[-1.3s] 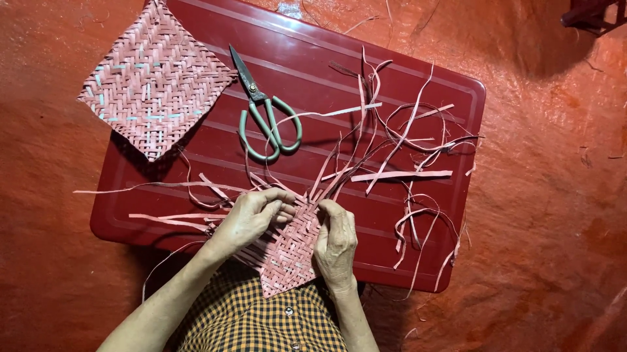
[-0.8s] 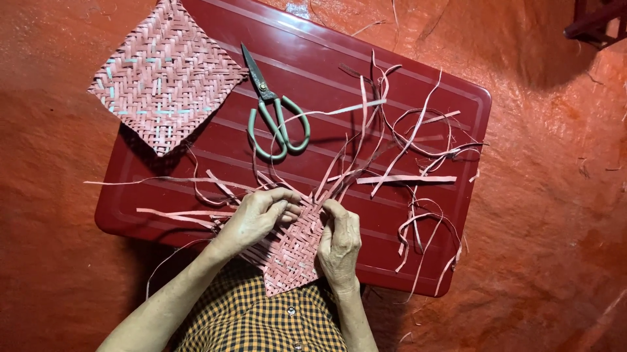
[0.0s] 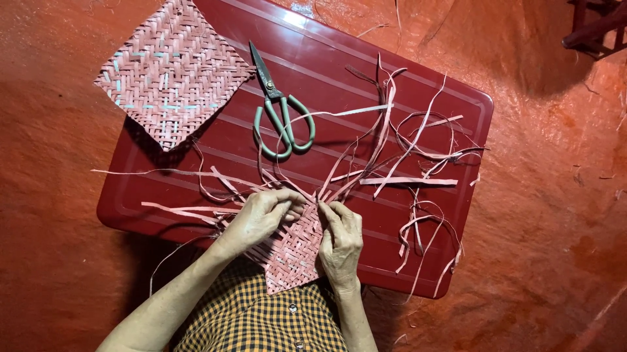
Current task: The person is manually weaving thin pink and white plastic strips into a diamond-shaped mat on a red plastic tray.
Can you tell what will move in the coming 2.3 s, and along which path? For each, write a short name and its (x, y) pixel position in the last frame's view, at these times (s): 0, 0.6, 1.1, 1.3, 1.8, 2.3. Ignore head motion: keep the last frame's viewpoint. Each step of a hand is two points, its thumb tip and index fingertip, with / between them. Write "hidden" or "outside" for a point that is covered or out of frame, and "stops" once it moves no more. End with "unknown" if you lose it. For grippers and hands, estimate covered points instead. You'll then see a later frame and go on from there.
left hand: (290, 201)/(308, 199) (294, 224)/(312, 212) (293, 223)/(311, 205) (293, 219)/(309, 201) (296, 217)/(310, 200) (321, 199)/(329, 186)

